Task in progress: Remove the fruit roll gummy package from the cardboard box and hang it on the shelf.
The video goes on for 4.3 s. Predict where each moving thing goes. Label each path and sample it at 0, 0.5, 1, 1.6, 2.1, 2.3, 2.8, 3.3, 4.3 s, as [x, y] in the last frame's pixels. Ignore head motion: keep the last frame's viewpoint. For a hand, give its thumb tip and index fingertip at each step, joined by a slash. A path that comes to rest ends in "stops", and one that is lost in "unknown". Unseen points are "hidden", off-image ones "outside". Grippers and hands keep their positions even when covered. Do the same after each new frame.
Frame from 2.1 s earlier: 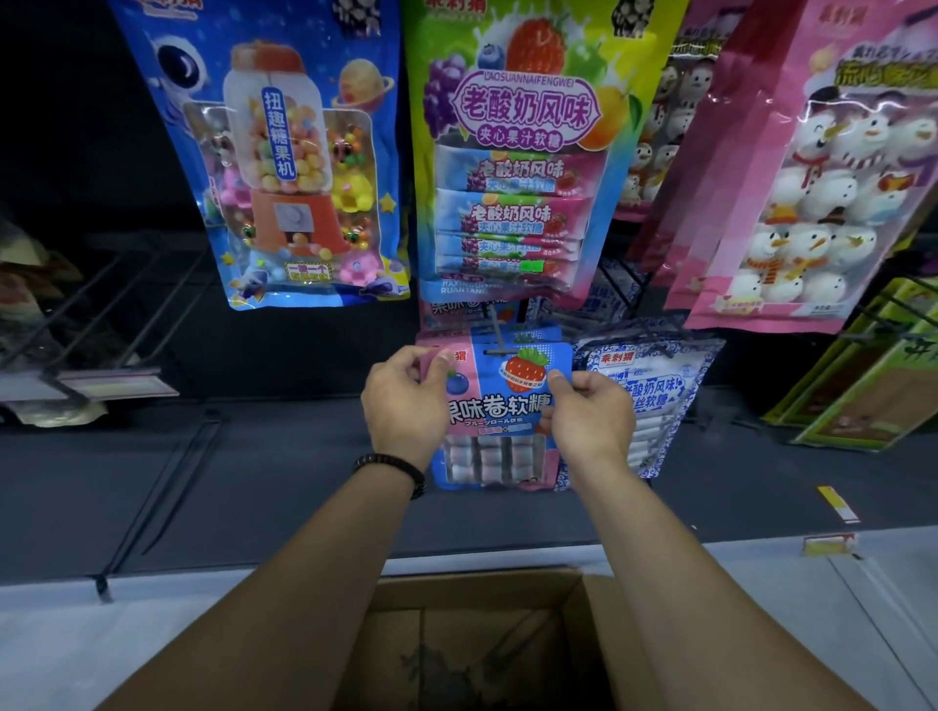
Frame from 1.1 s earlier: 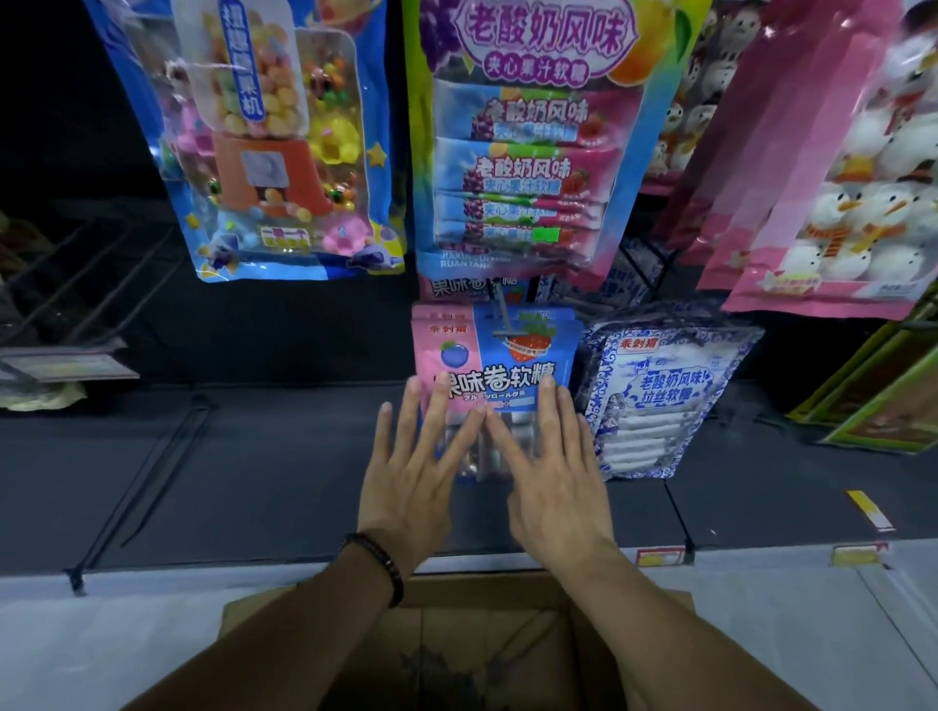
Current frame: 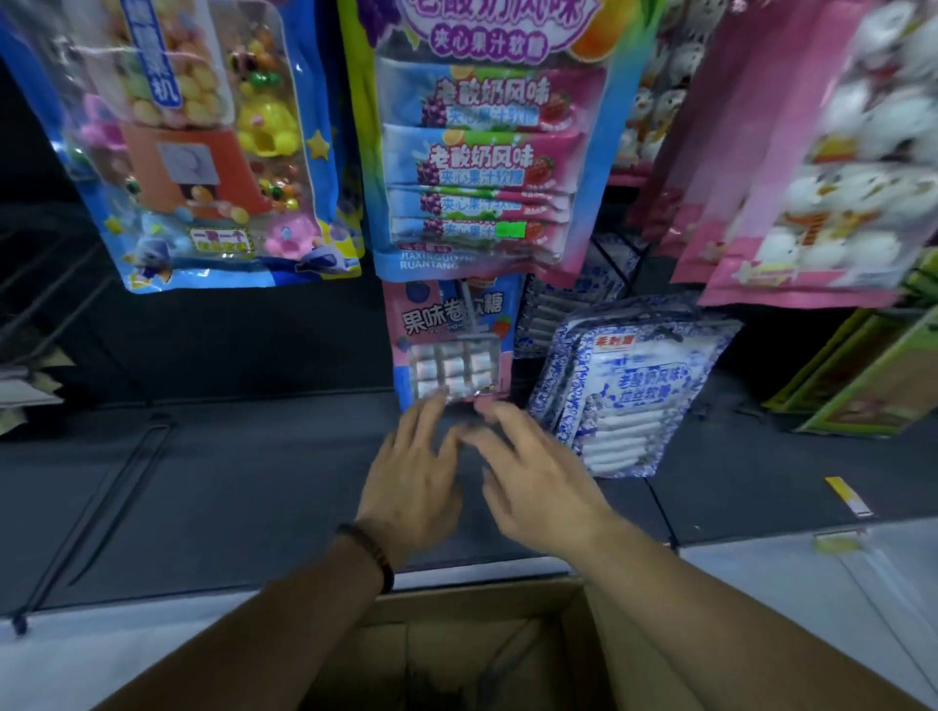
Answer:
blue and white patterned candy package: [639, 393] [630, 395] [588, 335] [574, 326] [584, 342] stops
pink snowman marshmallow package: [843, 117] [843, 117] [843, 117] [843, 117] [843, 117] [771, 153] [752, 126] [711, 81] [765, 61]
left hand: [447, 484]/[457, 423] [551, 517]/[608, 446] [557, 447]/[565, 364] [543, 460]/[538, 391] [645, 438]/[658, 369] [743, 348]/[762, 213] [762, 279]/[911, 138] [700, 189]/[747, 87] [389, 302]/[381, 189]
right hand: [486, 474]/[465, 426] [645, 485]/[653, 405] [596, 399]/[614, 327] [576, 394]/[591, 319] [766, 351]/[724, 351] outside [865, 204]/[916, 89] [743, 167]/[791, 69] [629, 235]/[627, 80]

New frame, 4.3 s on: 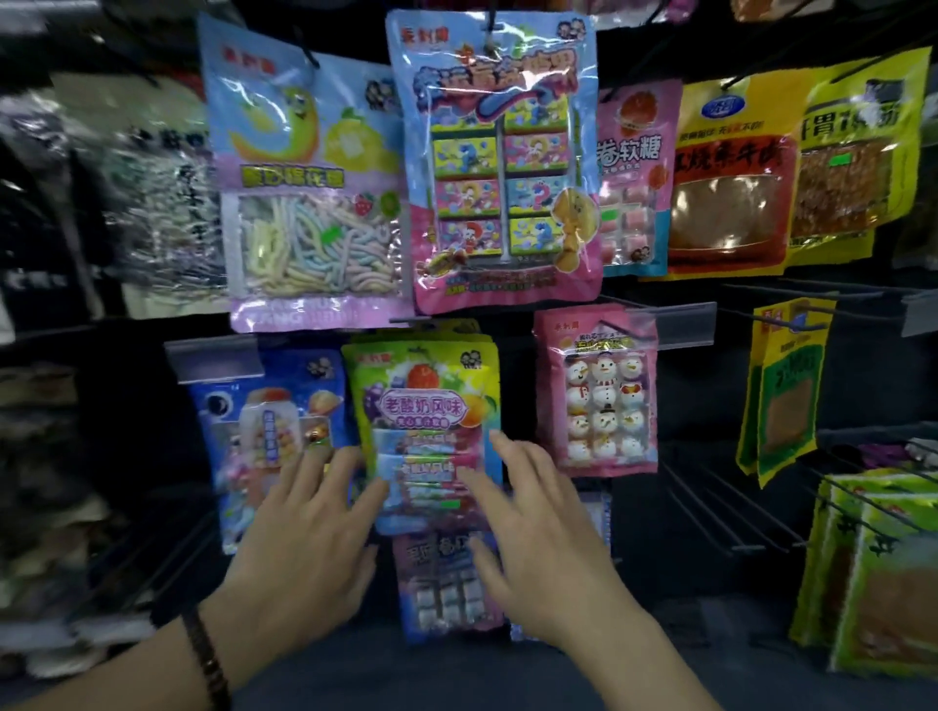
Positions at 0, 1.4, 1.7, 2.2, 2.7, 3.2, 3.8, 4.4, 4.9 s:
green yogurt gummy package: [425, 432] [424, 395] stops
blue candy machine package: [271, 444] [293, 418] [301, 416] [296, 416] [323, 411] stops
pastel banana marshmallow package: [311, 179] [311, 179] [311, 179] [311, 179] [311, 179] [318, 195] [341, 215] [346, 215] [352, 222]
blue and pink blind box candy package: [498, 164] [498, 164] [498, 164] [498, 164] [498, 164] [490, 167] [511, 169] [506, 181] [505, 174]
left hand: [354, 567]/[357, 503] [317, 504]/[307, 423] [330, 498]/[308, 415] [324, 482]/[314, 414] [275, 540]/[278, 465] [296, 287]/[315, 164] [345, 270]/[354, 170] [348, 267]/[362, 174] [365, 283]/[371, 190]
right hand: [469, 528]/[463, 454] [429, 467]/[410, 403] [424, 467]/[405, 399] [418, 461]/[411, 398] [382, 492]/[366, 417] [394, 255]/[395, 164] [457, 235]/[443, 130] [446, 219]/[446, 153] [447, 195]/[435, 133]

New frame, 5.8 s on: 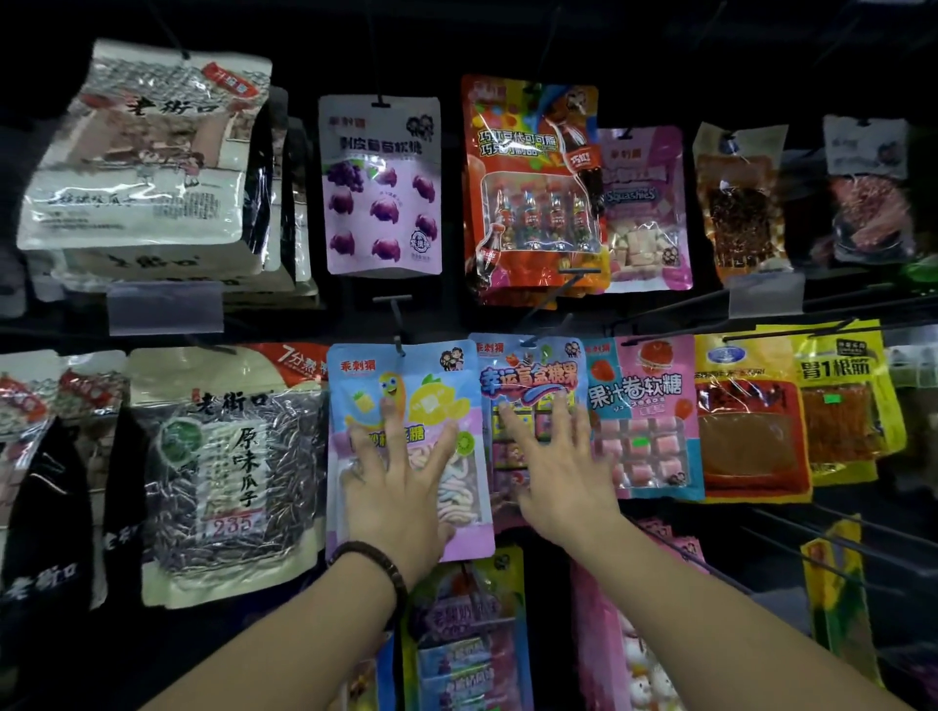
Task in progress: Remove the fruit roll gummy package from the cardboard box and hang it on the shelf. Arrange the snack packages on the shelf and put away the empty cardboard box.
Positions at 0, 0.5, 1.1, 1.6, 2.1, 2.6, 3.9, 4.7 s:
left hand: [466, 520]/[456, 414] [468, 517]/[462, 416] [464, 517]/[460, 416] [462, 515]/[459, 415] [440, 570]/[428, 517] unknown
right hand: [525, 479]/[510, 396] [518, 427]/[588, 368] [497, 427]/[568, 362] [497, 439]/[567, 366] [524, 519]/[548, 447] outside unknown

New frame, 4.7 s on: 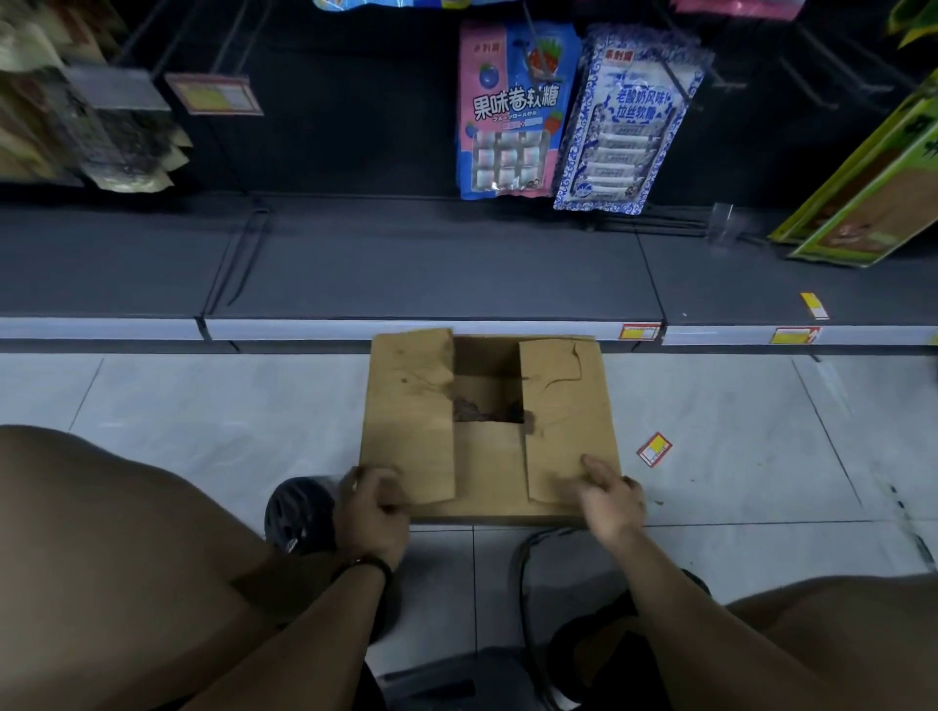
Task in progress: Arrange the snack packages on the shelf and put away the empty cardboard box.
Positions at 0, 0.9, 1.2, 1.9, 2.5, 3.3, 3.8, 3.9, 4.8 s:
brown cardboard box: [488, 428] [499, 435] [546, 408] [921, 263] hidden hidden hidden hidden hidden
left hand: [391, 517]/[400, 488] [408, 452]/[371, 449] [421, 379]/[377, 370] [701, 276]/[636, 241] unknown
right hand: [565, 483]/[583, 461] [589, 435]/[625, 436] [656, 408]/[687, 416] outside unknown

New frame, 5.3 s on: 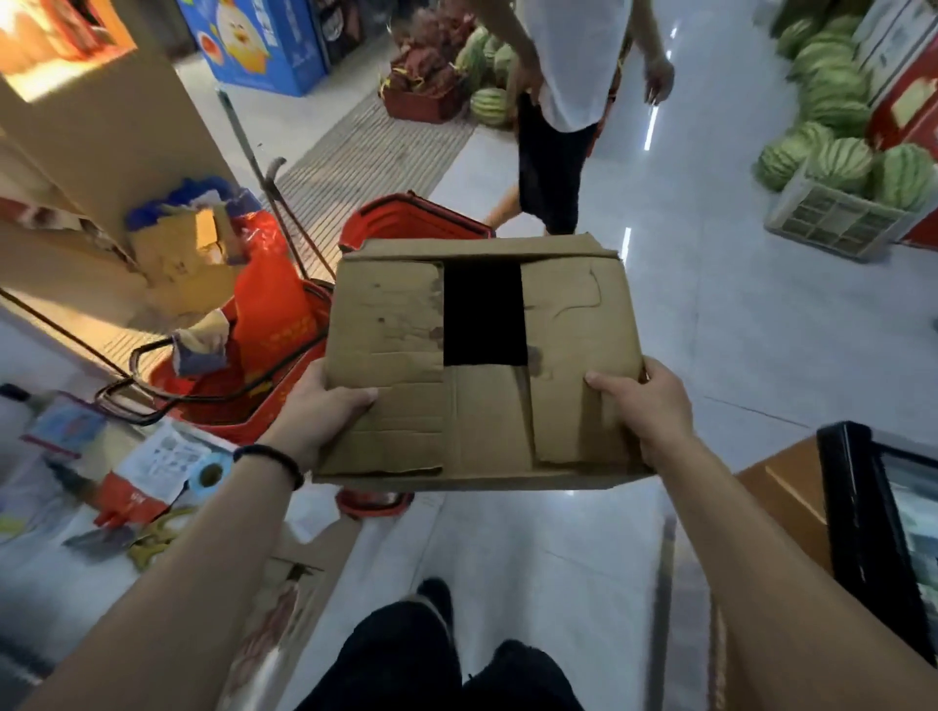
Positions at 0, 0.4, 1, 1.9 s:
brown cardboard box: [485, 367] [439, 251] [399, 187] [386, 207]
left hand: [383, 388]/[355, 362] [356, 265]/[337, 262] [342, 222]/[321, 225] [349, 238]/[319, 241]
right hand: [587, 367]/[615, 359] [520, 236]/[549, 233] [451, 157]/[468, 156] [410, 189]/[409, 177]

